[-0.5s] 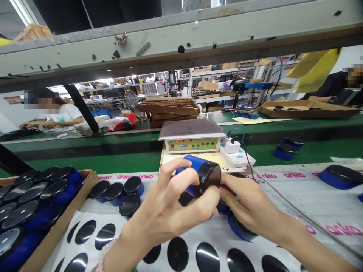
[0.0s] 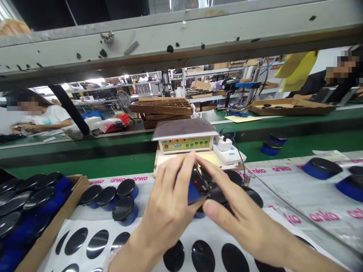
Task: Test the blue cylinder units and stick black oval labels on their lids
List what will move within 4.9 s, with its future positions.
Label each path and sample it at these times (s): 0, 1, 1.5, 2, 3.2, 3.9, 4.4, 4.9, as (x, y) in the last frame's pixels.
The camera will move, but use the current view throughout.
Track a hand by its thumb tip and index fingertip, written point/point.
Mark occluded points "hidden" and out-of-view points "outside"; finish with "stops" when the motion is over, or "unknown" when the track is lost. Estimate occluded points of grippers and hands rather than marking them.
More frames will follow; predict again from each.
blue cylinder with black lid: (196, 185) (191, 181) (151, 171) (229, 259) stops
blue cylinder with black lid: hidden hidden (174, 197) (165, 191) (162, 200) (141, 196) (134, 198) (134, 198)
blue cylinder with black lid: hidden hidden (178, 211) (178, 211) (178, 211) (178, 211) (167, 199) (168, 201)
black test cable with plug: (211, 184) (213, 181) (247, 151) (229, 151) (170, 182) (179, 176) (173, 190) (173, 186)
left hand: (200, 184)/(193, 155) (210, 186)/(193, 154) (182, 190)/(173, 159) (177, 209)/(180, 185) (169, 205)/(163, 182) (157, 205)/(153, 183) (172, 210)/(167, 182) (170, 212)/(167, 186)
right hand: (204, 196)/(198, 156) (211, 189)/(194, 170) (256, 162)/(242, 166) (215, 183)/(219, 179) (164, 195)/(164, 190) (188, 189)/(183, 185) (168, 204)/(175, 195) (165, 198)/(173, 190)

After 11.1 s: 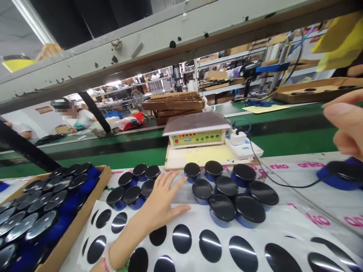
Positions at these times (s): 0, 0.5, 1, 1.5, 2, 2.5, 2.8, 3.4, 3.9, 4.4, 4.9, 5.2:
blue cylinder with black lid: (340, 175) (360, 175) (282, 179) (213, 182) (196, 177) (192, 173) (194, 175) (202, 177) (196, 175) (194, 177) (201, 180) (184, 173)
black test cable with plug: hidden (355, 144) (317, 159) (252, 184) (219, 171) (218, 173) (217, 172) (223, 173) (217, 176) (213, 174) (210, 173) (208, 173)
left hand: (184, 205)/(184, 177) (245, 230)/(261, 207) (212, 171)/(227, 173) (195, 168)/(216, 176) (184, 163)/(201, 162) (195, 175)/(187, 157) (201, 186)/(180, 154) (198, 185)/(203, 172) (189, 183)/(195, 182) (196, 177)/(194, 163) (196, 181)/(203, 172) (198, 176)/(184, 146)

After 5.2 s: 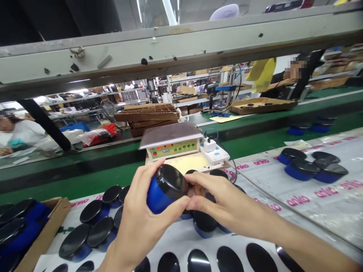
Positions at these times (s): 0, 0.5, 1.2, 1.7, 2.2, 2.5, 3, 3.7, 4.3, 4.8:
blue cylinder with black lid: (205, 224) (205, 224) (205, 224) (205, 224) (205, 224) (205, 224) (205, 224) (205, 224) (205, 220) (201, 191)
blue cylinder with black lid: (167, 190) (218, 175) hidden hidden hidden hidden hidden hidden hidden hidden
blue cylinder with black lid: hidden hidden (207, 195) (207, 195) (205, 194) (203, 193) (189, 189) (149, 196) (144, 200) (144, 200)
blue cylinder with black lid: (187, 205) (187, 205) (187, 205) (187, 205) (183, 210) (178, 211) stops
black test cable with plug: (190, 186) (202, 168) (212, 153) (197, 174) (199, 189) (201, 181) (198, 171) (193, 176) (199, 178) (206, 180)
left hand: (181, 191)/(164, 160) (226, 183)/(213, 157) (175, 192)/(181, 173) (174, 206)/(184, 179) (184, 228)/(188, 196) (171, 209)/(185, 186) (202, 207)/(196, 170) (148, 207)/(153, 190) (185, 190)/(183, 171) (198, 210)/(194, 172)

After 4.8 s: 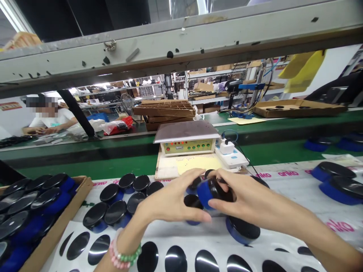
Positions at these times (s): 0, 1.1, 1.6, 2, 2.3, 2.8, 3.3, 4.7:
blue cylinder with black lid: (214, 193) (224, 204) stops
blue cylinder with black lid: (243, 228) (243, 228) (243, 228) (243, 228) (243, 228) (246, 227) (213, 190) (159, 213)
black test cable with plug: (222, 184) (213, 181) (213, 172) (212, 174) (212, 175) (229, 175) (229, 170) (232, 167)
left hand: (211, 213)/(209, 173) (192, 223)/(198, 195) (199, 192)/(193, 170) (199, 188)/(192, 167) (200, 193)/(195, 172) (257, 249)/(240, 210) (222, 201)/(213, 169) (168, 231)/(174, 200)
right hand: (212, 200)/(223, 194) (210, 187)/(213, 186) (208, 180)/(213, 177) (208, 180)/(213, 178) (207, 182)/(215, 180) (233, 189)/(232, 182) (221, 183)/(214, 171) (228, 175)/(231, 172)

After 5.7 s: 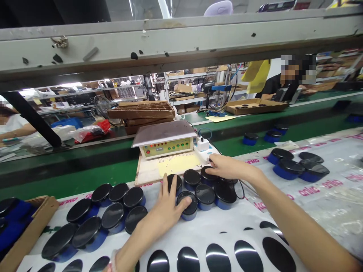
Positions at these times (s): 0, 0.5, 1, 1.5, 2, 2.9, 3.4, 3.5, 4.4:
blue cylinder with black lid: (280, 157) (280, 157) (244, 169) (177, 189) (171, 186) (174, 181) (174, 181) (172, 181) (215, 220)
black test cable with plug: (210, 162) (220, 159) (219, 162) (217, 168) (193, 179) (194, 180) (193, 181) (192, 181) (255, 128)
left hand: (189, 198)/(176, 176) (187, 194)/(179, 176) (183, 183)/(185, 174) (177, 188)/(185, 177) (160, 173)/(181, 176) (176, 198)/(177, 191) (172, 198)/(171, 191) (177, 199)/(161, 183) (219, 233)/(220, 201)
right hand: (208, 170)/(213, 168) (221, 164)/(223, 163) unknown

